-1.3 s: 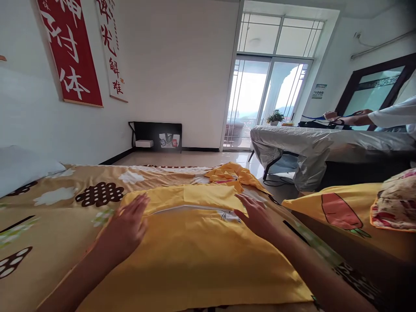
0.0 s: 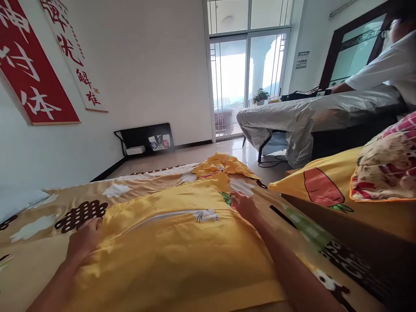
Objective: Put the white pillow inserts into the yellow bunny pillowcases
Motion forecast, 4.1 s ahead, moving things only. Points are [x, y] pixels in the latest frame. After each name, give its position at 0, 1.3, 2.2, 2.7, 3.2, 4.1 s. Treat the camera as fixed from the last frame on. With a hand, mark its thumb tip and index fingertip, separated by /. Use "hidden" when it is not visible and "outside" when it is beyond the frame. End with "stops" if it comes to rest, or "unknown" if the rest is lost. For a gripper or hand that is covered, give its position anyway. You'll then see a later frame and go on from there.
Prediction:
pillow in yellow bunny pillowcase: [176, 251] [163, 248] [162, 248] [163, 250] [164, 247] [177, 239]
right hand: [230, 200]/[226, 197] [219, 220]/[218, 224] [213, 218]/[217, 222] [217, 220]/[218, 223] [216, 216]/[215, 218] [215, 213]/[213, 215]

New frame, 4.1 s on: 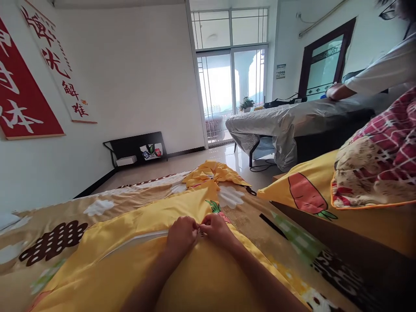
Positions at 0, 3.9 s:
pillow in yellow bunny pillowcase: [159, 264] [148, 279]
right hand: [202, 228]/[201, 231] [178, 276]/[180, 282]

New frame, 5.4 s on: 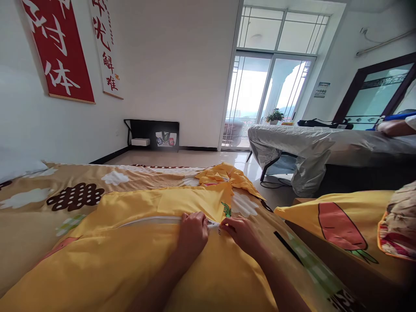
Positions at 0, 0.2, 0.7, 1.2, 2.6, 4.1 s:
pillow in yellow bunny pillowcase: [166, 256] [165, 256] [175, 251] [171, 252] [161, 261] [141, 250]
left hand: [205, 219]/[207, 227] [198, 217]/[199, 225] [182, 220]/[184, 229] [183, 223]/[186, 231] [168, 219]/[169, 228] [138, 221]/[140, 230]
right hand: [221, 225]/[221, 231] [221, 225]/[220, 232] [220, 226]/[216, 230] [199, 242]/[187, 233] [200, 250]/[182, 234] [149, 226]/[144, 222]

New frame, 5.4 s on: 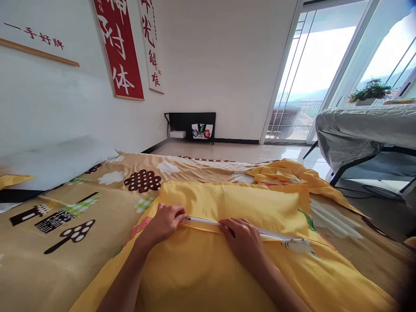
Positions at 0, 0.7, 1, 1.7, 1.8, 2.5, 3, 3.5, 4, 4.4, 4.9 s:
left hand: [186, 214]/[183, 224] [181, 219]/[177, 228] [183, 221]/[180, 229] [183, 229]/[183, 233] [182, 228]/[181, 233] [164, 218]/[165, 225] [155, 217]/[156, 225] [151, 218]/[152, 221] [157, 214]/[152, 220] [158, 222]/[151, 227] [156, 225]/[155, 225]
right hand: [222, 224]/[218, 227] [207, 241]/[200, 232] [196, 264]/[190, 241] [194, 267]/[191, 244] [194, 266]/[191, 244] [195, 264]/[190, 242] [195, 263]/[191, 242] stops

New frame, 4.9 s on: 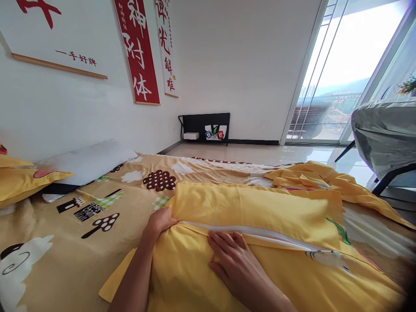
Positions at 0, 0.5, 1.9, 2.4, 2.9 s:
pillow in yellow bunny pillowcase: [246, 258] [246, 259] [227, 245] [240, 247] [248, 265]
left hand: [172, 222]/[171, 222] [167, 207]/[166, 213] [176, 209]/[171, 202] [170, 207]/[173, 205] [154, 225]/[155, 225]
right hand: [210, 259]/[206, 240] [210, 260]/[207, 240] [264, 215]/[268, 205] [354, 268]/[338, 252] outside

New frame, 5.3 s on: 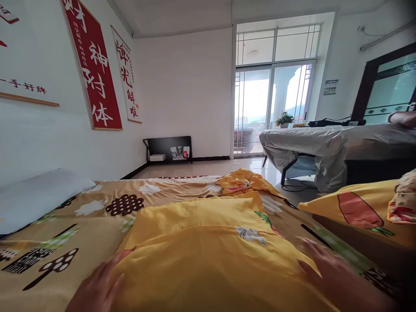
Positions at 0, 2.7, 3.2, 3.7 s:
right hand: [295, 261]/[289, 239] [247, 207]/[248, 203] stops

